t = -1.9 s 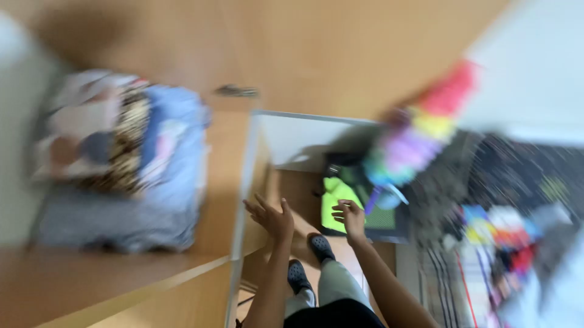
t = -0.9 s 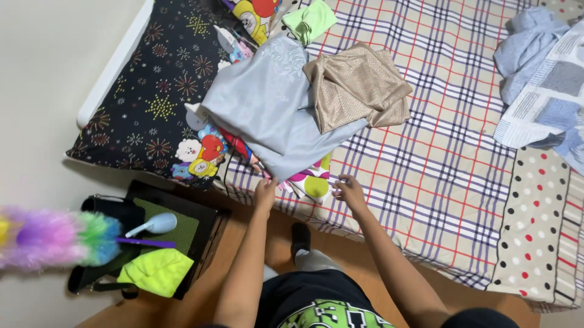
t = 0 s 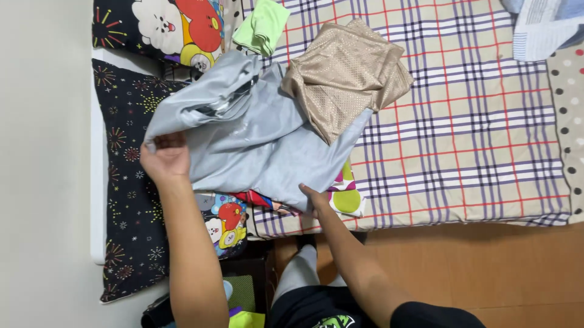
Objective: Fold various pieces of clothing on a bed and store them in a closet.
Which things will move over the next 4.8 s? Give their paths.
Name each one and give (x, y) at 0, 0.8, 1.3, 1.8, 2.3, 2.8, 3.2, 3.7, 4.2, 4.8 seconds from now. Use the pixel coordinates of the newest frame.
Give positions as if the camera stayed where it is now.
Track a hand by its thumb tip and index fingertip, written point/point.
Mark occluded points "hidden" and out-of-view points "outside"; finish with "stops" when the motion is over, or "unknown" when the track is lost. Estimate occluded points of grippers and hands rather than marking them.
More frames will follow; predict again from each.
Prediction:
light blue satin cloth: (260, 137) outside outside (579, 95) outside outside outside outside outside outside
left hand: (144, 139)/(154, 129) (371, 2)/(387, 16) (384, 126)/(375, 109) (391, 129)/(355, 127) (374, 160)/(370, 161) (443, 163)/(424, 149) (472, 87)/(465, 70) (422, 65)/(419, 67) (431, 68)/(419, 75) (427, 85)/(419, 88)
right hand: (301, 186)/(310, 186) outside outside outside outside outside outside outside outside outside

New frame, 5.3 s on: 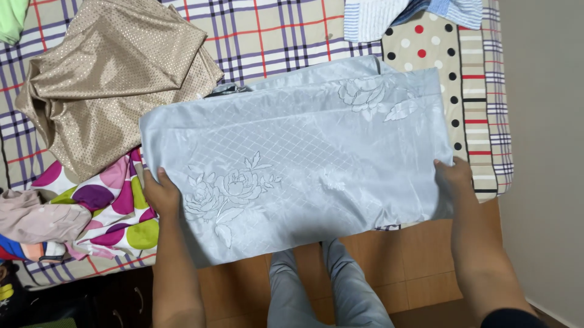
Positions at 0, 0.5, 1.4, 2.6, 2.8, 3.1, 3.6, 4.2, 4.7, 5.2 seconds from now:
light blue satin cloth: (301, 159) (308, 152) (262, 212) (261, 211) (265, 213) (255, 231) (241, 169) (252, 154) (289, 170) (257, 180)
pale pink pillowcase: (44, 220) (44, 220) (44, 220) (44, 220) (44, 220) (44, 220) (44, 220) (44, 220) (44, 220) (84, 218)
left hand: (161, 169)/(151, 168) (247, 205)/(220, 194) (254, 257)/(248, 232) (227, 284)/(222, 275) (224, 290)/(225, 280) (188, 302)/(171, 286) (185, 189)/(141, 199) (197, 164)/(165, 172) (231, 199)/(220, 203) (50, 252)/(16, 277)
right hand: (436, 162)/(455, 160) (439, 169)/(466, 163) (272, 261)/(271, 246) (335, 263)/(337, 251) (338, 265)/(345, 250) (346, 270)/(346, 243) (309, 153)/(326, 140) (310, 149)/(331, 142) (350, 160)/(368, 157) (224, 244)/(224, 227)

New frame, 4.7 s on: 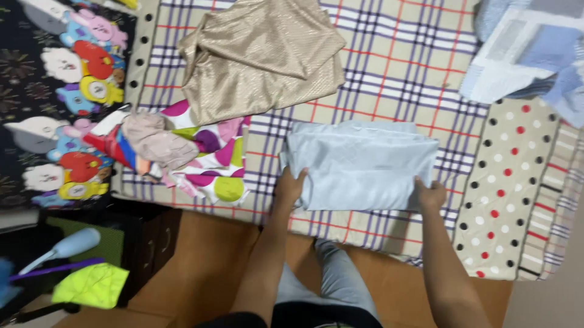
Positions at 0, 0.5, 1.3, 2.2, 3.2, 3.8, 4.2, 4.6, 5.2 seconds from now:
light blue satin cloth: (360, 167) (340, 125) stops
pale pink pillowcase: (158, 141) (151, 143) (205, 178) (361, 238) (361, 171) (346, 177) (339, 176) (350, 185) (329, 195)
left hand: (307, 170)/(292, 170) (158, 151)/(127, 159) (170, 154)/(158, 137) (254, 223)/(239, 216) (290, 220)/(286, 215) (346, 147)/(342, 129) (348, 147)/(341, 128) (322, 119)/(318, 109) (225, 157)/(218, 138)
right hand: (415, 179)/(432, 183) (293, 203)/(301, 189) (188, 181)/(192, 174) (485, 296)/(504, 303) (446, 220)/(455, 216) (331, 225)/(328, 226) (344, 224)/(348, 221) (422, 233)/(438, 225) (445, 225)/(462, 206)

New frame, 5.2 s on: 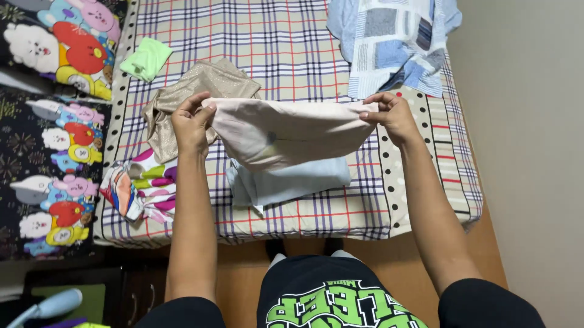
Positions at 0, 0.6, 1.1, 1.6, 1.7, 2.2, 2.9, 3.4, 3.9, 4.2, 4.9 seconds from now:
pale pink pillowcase: (290, 130) (288, 117) (303, 155) (304, 175) (305, 175) (307, 170) (307, 167) (304, 168) (307, 176) (315, 135) (311, 167)
left hand: (215, 107)/(209, 95) (205, 111)/(202, 107) (252, 192)/(248, 184) (259, 211)/(255, 209) (260, 212)/(257, 210) (264, 144)/(258, 146) (253, 178)/(247, 172) (261, 172)/(251, 173) (265, 207)/(261, 214) (245, 132)/(237, 128) (274, 200)/(264, 196)
right hand: (363, 115)/(366, 100) (361, 72)/(363, 63) (364, 171)/(365, 165) (360, 203)/(364, 197) (358, 204)/(362, 200) (349, 149)/(358, 138) (361, 165)/(362, 160) (369, 168)/(369, 168) (359, 187)/(361, 188) (382, 118)/(385, 107) (366, 193)/(367, 189)

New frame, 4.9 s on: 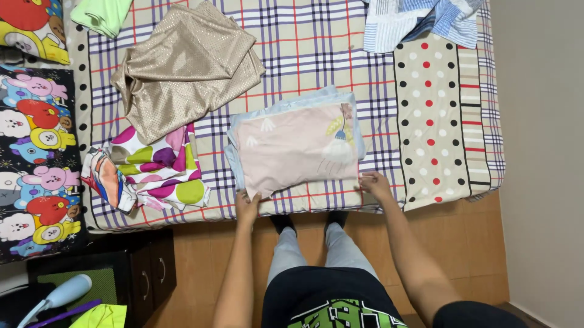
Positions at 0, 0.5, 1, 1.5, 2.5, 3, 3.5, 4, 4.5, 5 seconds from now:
pale pink pillowcase: (299, 149) (303, 151) (308, 149) (312, 138) (314, 129) stops
comic print pillowcase: (107, 179) (107, 179) (107, 179) (107, 179) (67, 173) (92, 150) (170, 164) (284, 131) (293, 140) (294, 139)
left hand: (259, 193)/(248, 189) (262, 170)/(250, 174) (261, 160)/(254, 163) (267, 173)/(259, 177) (112, 194)/(109, 191) (102, 186)/(111, 183) (163, 166)/(170, 150) (229, 143)/(224, 129) (264, 160)/(249, 156) (260, 157)/(253, 157)
right hand: (360, 180)/(361, 174) (349, 136)/(363, 123) (341, 114)/(345, 112) (341, 129)/(361, 115) (140, 201)/(135, 183) (94, 155)/(101, 144) (177, 184)/(176, 167) (345, 131)/(353, 115) (331, 156)/(343, 145) (325, 136)/(332, 131)

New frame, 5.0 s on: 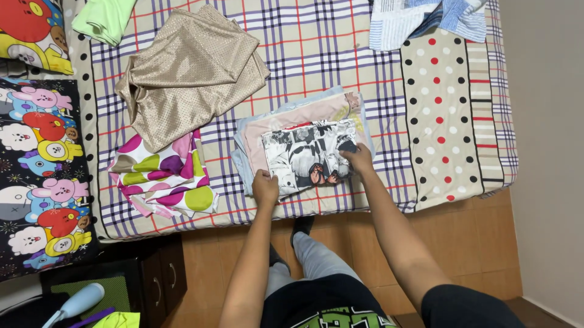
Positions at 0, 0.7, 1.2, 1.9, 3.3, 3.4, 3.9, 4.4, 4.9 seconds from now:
light blue satin cloth: (243, 153) (243, 153) (243, 153) (243, 153) (256, 171) (257, 172) (314, 133) hidden hidden
comic print pillowcase: (310, 158) (265, 183) (286, 181) (316, 150) (318, 156) (320, 156) (330, 172) (330, 180) (265, 236)
left hand: (276, 176)/(269, 176) (251, 174)/(253, 160) (212, 136)/(204, 133) (262, 198)/(260, 194) (282, 177)/(255, 177) (284, 177)/(251, 182) (289, 189)/(270, 192) (288, 203)/(280, 199) (240, 279)/(237, 265)
right hand: (341, 152)/(348, 147) (322, 199)/(320, 185) (392, 164)/(392, 161) (394, 167)/(390, 160) (363, 152)/(382, 139) (364, 153)/(383, 139) (375, 175)/(386, 176) (371, 156)/(366, 156) (303, 186)/(297, 175)

